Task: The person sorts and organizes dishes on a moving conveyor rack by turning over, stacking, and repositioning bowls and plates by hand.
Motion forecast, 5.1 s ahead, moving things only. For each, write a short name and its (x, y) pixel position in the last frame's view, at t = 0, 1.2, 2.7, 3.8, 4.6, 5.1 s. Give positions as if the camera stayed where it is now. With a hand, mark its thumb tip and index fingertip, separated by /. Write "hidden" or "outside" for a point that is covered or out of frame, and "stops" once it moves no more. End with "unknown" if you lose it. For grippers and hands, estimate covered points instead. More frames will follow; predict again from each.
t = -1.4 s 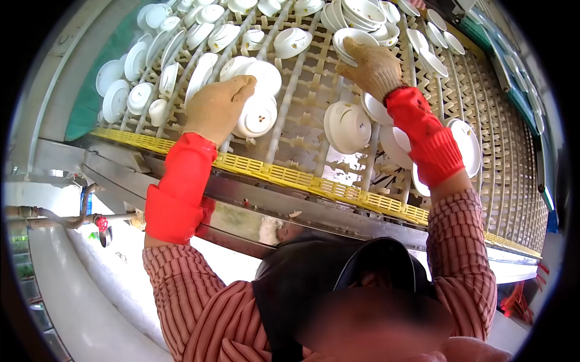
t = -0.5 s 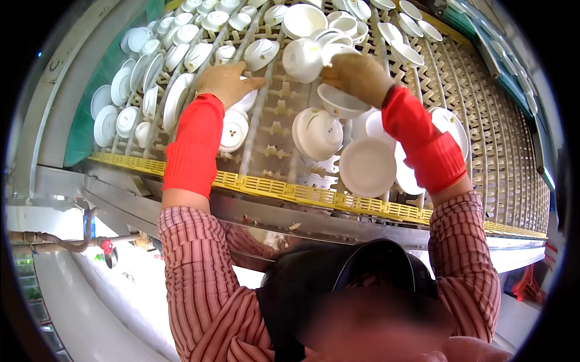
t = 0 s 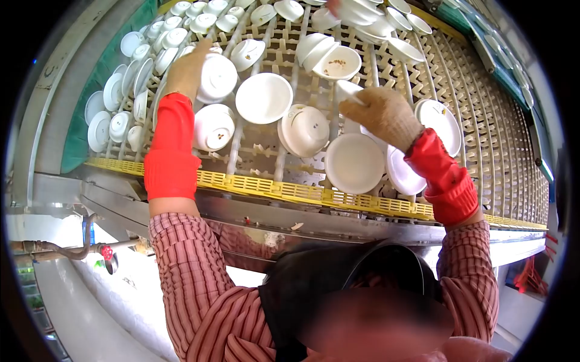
white bowl: (350, 92) (329, 65) (328, 72) stops
small white bowl: (216, 78) (228, 85) stops
wide white bowl: (354, 164) (354, 164) (364, 177) (293, 151) stops
white footed bowl: (305, 131) (305, 131) (305, 131) (310, 129) (307, 129) (358, 117)
white plate: (440, 129) (440, 129) (437, 120) (442, 76) (402, 79) (402, 79)
white plate with base mark: (372, 136) (372, 136) (372, 136) (372, 136) (372, 136) (371, 150)
left hand: (216, 45)/(212, 54) (342, 47)/(320, 27) (363, 189)/(354, 162) (327, 109)/(292, 101) (315, 113)/(274, 102) (338, 73)/(324, 72)
right hand: (343, 110)/(355, 107) (340, 85)/(336, 67) (435, 143)/(440, 117) (460, 73)/(457, 60) (380, 152)/(376, 112) (375, 147)/(366, 99)

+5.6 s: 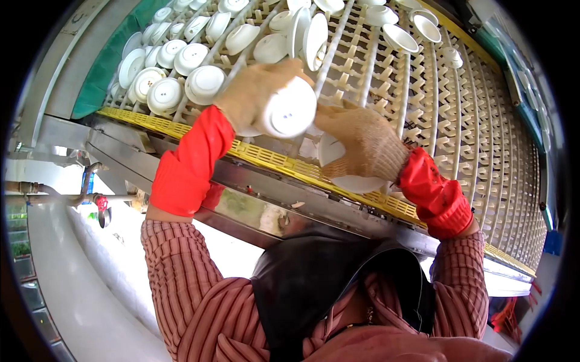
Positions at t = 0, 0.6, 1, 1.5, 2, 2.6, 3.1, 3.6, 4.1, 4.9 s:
white footed bowl: (288, 107) (323, 124) stops
white plate with base mark: (249, 122) (269, 99) (243, 64) (275, 87) (267, 95) stops
white plate with yellow motif: (349, 163) (380, 159) (402, 102) (379, 88) (379, 88) (367, 63) (368, 72) (374, 74) stops
white bowl with yellow stain: hidden hidden hidden hidden hidden hidden hidden (541, 275) (539, 229) (532, 233)
left hand: (293, 98)/(302, 81) (272, 119)/(272, 77) (226, 58)/(224, 35) (297, 70)/(285, 36) (397, 180)/(408, 153) (381, 124)/(374, 102) (374, 123)/(371, 111) (492, 237)/(493, 228) (496, 222)/(491, 218) (509, 241)/(519, 225)
right hand: (328, 167)/(314, 117) (387, 192)/(381, 137) (407, 123)/(417, 120) (404, 53)/(415, 36) (402, 45)/(399, 52) (473, 191)/(472, 177) (490, 225)/(485, 217) (523, 227)/(525, 221) (526, 223)/(528, 223) (509, 232)/(504, 222)

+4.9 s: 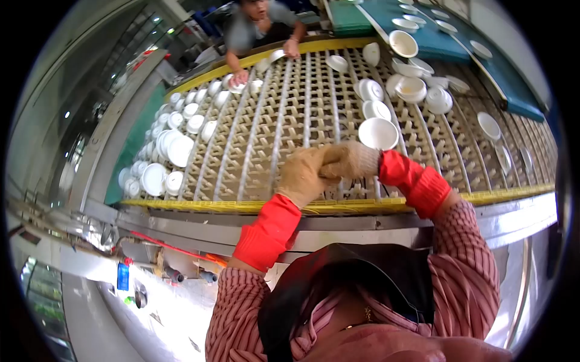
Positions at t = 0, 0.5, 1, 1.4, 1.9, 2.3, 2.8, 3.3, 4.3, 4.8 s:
white bowl with yellow stain: (400, 139) (331, 156) (237, 161) (235, 163) (234, 165) stops
white bowl: hidden (414, 88) (425, 141) (332, 133) (269, 137) stops
white bowl with sauce residue: (378, 134) (378, 134) (378, 134) (378, 134) (378, 134) (398, 181) (354, 179) (295, 173) (293, 178) (292, 181)
white bowl: hidden hidden hidden hidden hidden (383, 131) (292, 125) stops
white bowl with yellow speck: hidden hidden hidden hidden hidden hidden hidden (419, 85) (320, 128) (320, 128)
white footed bowl: hidden hidden (440, 111) (440, 111) (440, 111) (440, 111) (440, 111) (440, 111) (440, 111) (448, 121)
left hand: (340, 178)/(330, 152) (350, 167)/(341, 165) (230, 145)/(223, 154) (239, 169)/(229, 170) (259, 155)/(247, 146) (392, 195)/(396, 181) (355, 158)/(360, 162) (291, 141)/(281, 135) (324, 150)/(308, 146) (412, 178)/(411, 170)
right hand: (326, 171)/(323, 166) (406, 99)/(414, 94) (421, 129)/(427, 135) (324, 131)/(321, 116) (356, 145)/(353, 116) (375, 115)/(374, 112) (366, 105)/(365, 96) (417, 94)/(422, 81) (363, 110)/(360, 103) (433, 115)/(441, 99)

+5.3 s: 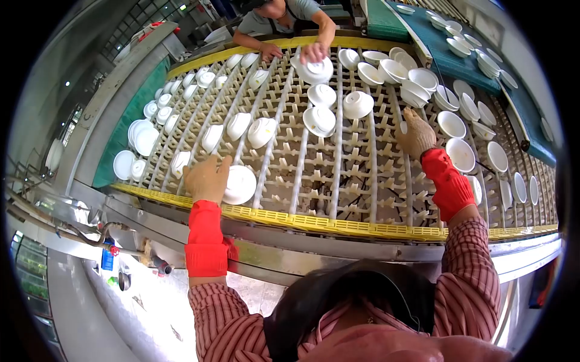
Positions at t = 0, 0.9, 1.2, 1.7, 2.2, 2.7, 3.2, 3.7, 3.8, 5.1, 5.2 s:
white footed bowl: (408, 129) (290, 153) (291, 153) (291, 154) (291, 155) (291, 155) (291, 155) (291, 155) (291, 155) hidden hidden
white bowl: hidden (418, 95) (415, 93) (394, 134) (381, 189) (366, 185) (276, 187) (271, 187) stops
white bowl: hidden hidden hidden (459, 156) (459, 156) (458, 148) (386, 134) (309, 149) (309, 149) hidden hidden
white bowl: hidden hidden hidden (451, 128) (451, 128) (451, 128) (451, 128) (447, 126) (451, 126) (361, 158) (361, 158)
left hand: (229, 158)/(220, 164) (260, 164)/(248, 165) (290, 161)/(279, 155) (355, 166)/(330, 151) (380, 216)/(379, 197) (369, 178)/(369, 161) (281, 165)/(265, 167) (227, 161)/(208, 173) (224, 159)/(212, 169) (350, 161)/(351, 147) (352, 162)/(351, 149)
right hand: (400, 134)/(406, 107) (381, 111)/(376, 90) (412, 98)/(417, 78) (383, 142)/(393, 130) (327, 109)/(331, 102) (446, 153)/(453, 128) (398, 135)/(393, 118) (440, 133)/(445, 115) (444, 136)/(450, 128) (439, 119)/(445, 113) (439, 120)/(446, 118)

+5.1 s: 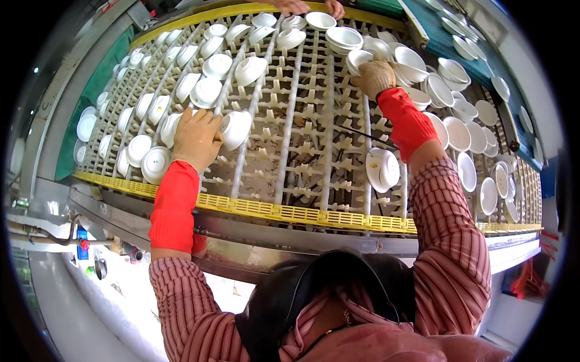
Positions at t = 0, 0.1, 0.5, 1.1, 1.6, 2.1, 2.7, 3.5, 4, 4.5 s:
white bowl: (360, 62) (365, 69) (318, 137) (331, 146) (200, 89) hidden hidden hidden hidden hidden
white bowl: (416, 98) (416, 98) (416, 98) (409, 99) (402, 107) (316, 101) stops
white bowl with crumbs: hidden hidden (456, 135) (456, 135) (456, 135) (456, 135) (456, 135) (461, 138) (451, 129) (410, 109)
white bowl: hidden hidden hidden hidden hidden hidden (417, 152) (442, 180) stops
stained white bowl: (382, 169) (382, 169) (382, 169) (382, 169) (382, 169) (382, 169) (382, 169) (404, 176) (385, 172) (372, 169)
left hand: (216, 133)/(218, 119) (218, 135)/(218, 122) (319, 175)/(300, 123) (324, 176)/(320, 165) (220, 79)/(205, 79) (295, 102)/(282, 85) (365, 142)/(368, 125) (419, 193)/(415, 167) (421, 163)/(403, 147) (396, 127)/(399, 109)
right hand: (350, 81)/(363, 75) (349, 82)/(364, 80) (317, 116)/(301, 94) (403, 108)/(412, 96) (408, 95)/(403, 96) (385, 111)/(381, 105) (422, 181)/(423, 146) (436, 143)/(441, 118) (449, 123)/(450, 117) (456, 142)/(461, 131)

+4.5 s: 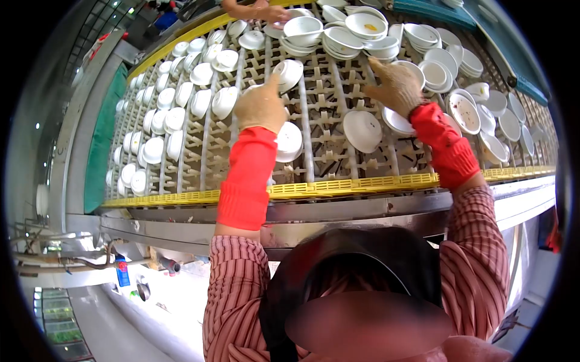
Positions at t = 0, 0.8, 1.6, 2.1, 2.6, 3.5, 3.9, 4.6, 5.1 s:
stained white bowl: (285, 142) (285, 142) (309, 135) (201, 151) (193, 157) (190, 160) stops
white bowl: (408, 76) (402, 73) (397, 73) (343, 104) (179, 138) (181, 120) (198, 126) (219, 129) hidden
left hand: (275, 98)/(277, 81) (339, 61)/(324, 49) (312, 123)/(312, 112) (188, 159)/(188, 163) (181, 157)/(180, 162) (169, 123)/(169, 113) (191, 122)/(188, 122) (289, 98)/(295, 97) (276, 66)/(263, 57)
right hand: (368, 84)/(377, 69) (392, 85)/(398, 85) (388, 85)/(391, 83) (347, 99)/(351, 80) (226, 109)/(229, 105) (386, 147)/(386, 128) (261, 90)/(263, 89) (435, 125)/(444, 102) (435, 128)/(440, 106)

